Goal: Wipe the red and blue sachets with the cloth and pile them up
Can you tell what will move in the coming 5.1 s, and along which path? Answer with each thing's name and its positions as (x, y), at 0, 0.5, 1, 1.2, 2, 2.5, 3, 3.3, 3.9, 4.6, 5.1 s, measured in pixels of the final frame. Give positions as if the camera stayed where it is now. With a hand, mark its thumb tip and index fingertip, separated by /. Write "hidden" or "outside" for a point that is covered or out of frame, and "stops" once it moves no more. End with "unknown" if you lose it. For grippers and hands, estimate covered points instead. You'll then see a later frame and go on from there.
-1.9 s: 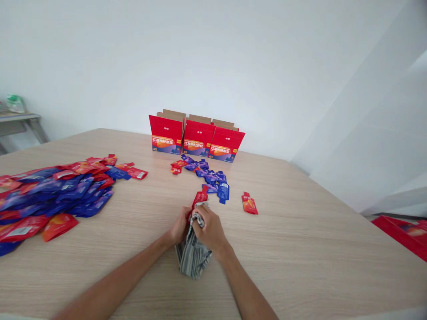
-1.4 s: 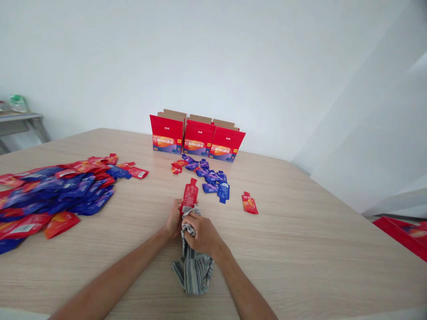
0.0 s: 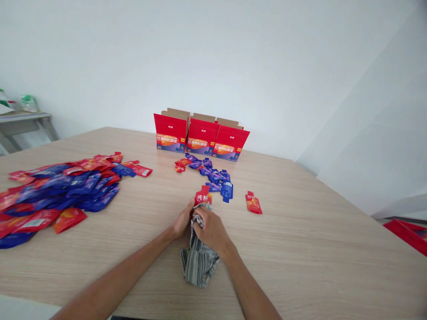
grey striped cloth: (199, 254) (200, 250) (201, 238) (201, 249) (200, 265) (201, 263) (201, 263) (200, 263) (200, 266) (199, 243) (207, 233)
blue sachet: (213, 187) (213, 187) (213, 187) (213, 187) (213, 187) (213, 187) (213, 187) (213, 187) (212, 187) (205, 197) (206, 212)
right hand: (197, 220)/(192, 219) (199, 218)/(194, 217) (207, 209)/(204, 207) (200, 217)/(196, 215) (189, 235)/(183, 235) (189, 234)/(184, 232) (188, 234)/(183, 231) (187, 235)/(182, 232) (184, 238)/(182, 234) (201, 214)/(196, 213) (212, 206)/(208, 204)

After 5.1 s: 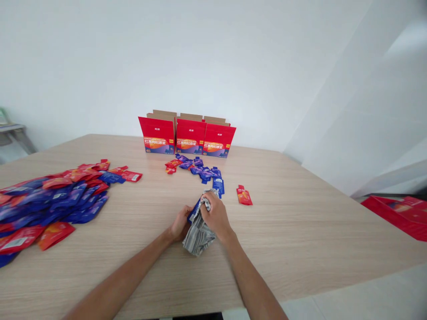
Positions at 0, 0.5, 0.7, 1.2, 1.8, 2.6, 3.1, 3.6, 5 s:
grey striped cloth: (199, 230) (194, 247) (195, 230) (194, 244) (195, 238) (186, 220) (185, 229) (191, 222) (191, 222)
blue sachet: (195, 210) (198, 197) (195, 204) (196, 202) (198, 199) (188, 194) hidden hidden (200, 196)
left hand: (196, 209)/(200, 210) (189, 206)/(190, 208) (192, 208)/(197, 207) unknown
right hand: (203, 204)/(199, 202) (191, 217)/(186, 216) (201, 204)/(197, 203) (192, 215)/(188, 215) (196, 211)/(192, 210) (194, 208)/(191, 200) (190, 211)/(188, 202) (200, 202)/(198, 197) (199, 203)/(197, 198)

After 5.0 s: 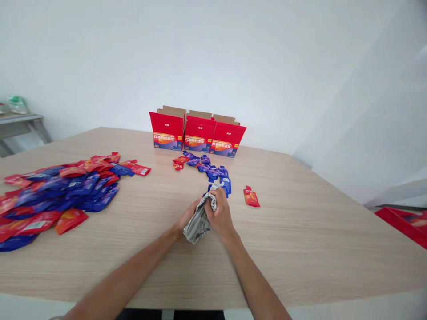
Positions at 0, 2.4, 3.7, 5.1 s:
grey striped cloth: (199, 219) (192, 239) (196, 253) hidden
blue sachet: (209, 194) (132, 174) stops
blue sachet: (226, 186) (226, 186) hidden (205, 208)
left hand: (205, 198)/(209, 200) (111, 169)/(112, 168) unknown
right hand: (207, 200)/(206, 196) (193, 220)/(186, 211) (189, 232)/(186, 223) unknown

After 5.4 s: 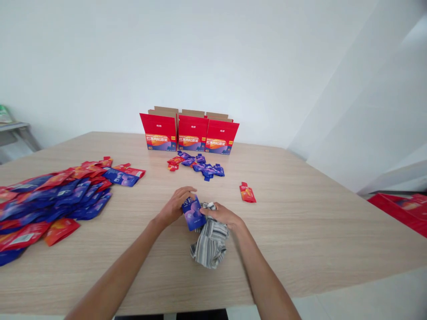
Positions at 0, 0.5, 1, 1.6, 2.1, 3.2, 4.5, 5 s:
grey striped cloth: (211, 240) (199, 229) (202, 220) (195, 223) (200, 217) (195, 240) (198, 250) (196, 219)
blue sachet: (193, 213) (192, 200) (181, 198) (202, 191) hidden (195, 192) (194, 192) (193, 196)
left hand: (192, 203)/(194, 200) (187, 191)/(201, 193) (173, 190)/(190, 193) (199, 202)/(200, 202) (203, 208)/(206, 211) (192, 198)/(196, 201) (192, 198)/(198, 199) (195, 198)/(194, 195)
right hand: (199, 210)/(203, 215) (199, 200)/(199, 203) (211, 194)/(210, 198) (203, 205)/(200, 203) (210, 200)/(209, 197) (195, 218)/(191, 215) (195, 224)/(191, 223) (206, 204)/(205, 204)

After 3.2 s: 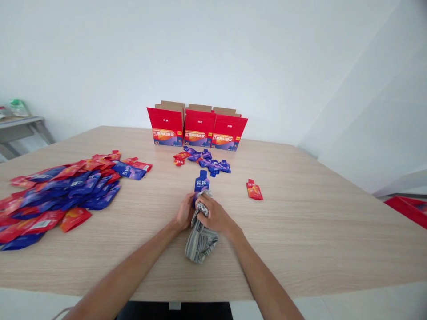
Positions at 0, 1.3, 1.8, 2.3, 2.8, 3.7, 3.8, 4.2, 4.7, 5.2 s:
grey striped cloth: (201, 234) (203, 244) (202, 214) (201, 226) (202, 229) (201, 238) (200, 229) (202, 233) (200, 241) (201, 240)
blue sachet: (202, 187) (201, 187) (199, 190) (205, 187) (207, 186) (203, 185) (208, 185) (205, 186) (123, 149) hidden
left hand: (198, 193)/(202, 195) (198, 193)/(204, 194) (201, 193)/(200, 190) (201, 192)/(204, 195) (201, 193)/(207, 196) (199, 191)/(203, 195) (202, 193)/(207, 195) (200, 192)/(206, 189) (128, 155)/(112, 144) (99, 166)/(81, 161)
right hand: (201, 212)/(197, 210) (200, 219)/(197, 217) (212, 199)/(211, 199) (202, 207)/(199, 203) (203, 208)/(200, 206) (199, 215)/(195, 212) (202, 208)/(199, 206) (202, 211)/(198, 208) (198, 218)/(192, 215) (198, 218)/(192, 214)

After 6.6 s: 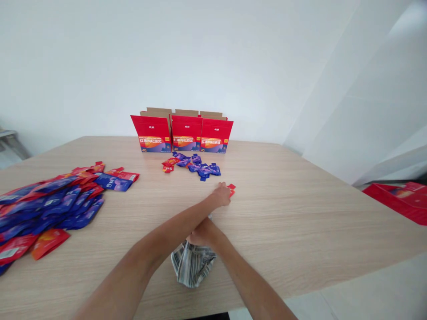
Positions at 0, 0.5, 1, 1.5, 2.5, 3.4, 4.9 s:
grey striped cloth: hidden (195, 254) (192, 223) (188, 243) (192, 239) (189, 257) (186, 240)
red sachet: (230, 190) (203, 185) (177, 200) (177, 222) (181, 219) (181, 211) (182, 216)
left hand: (232, 203)/(232, 194) (206, 179)/(209, 181) (174, 197)/(184, 194) (184, 214)/(187, 215) (185, 213)/(188, 210) (182, 212)/(182, 215) (187, 209)/(203, 214)

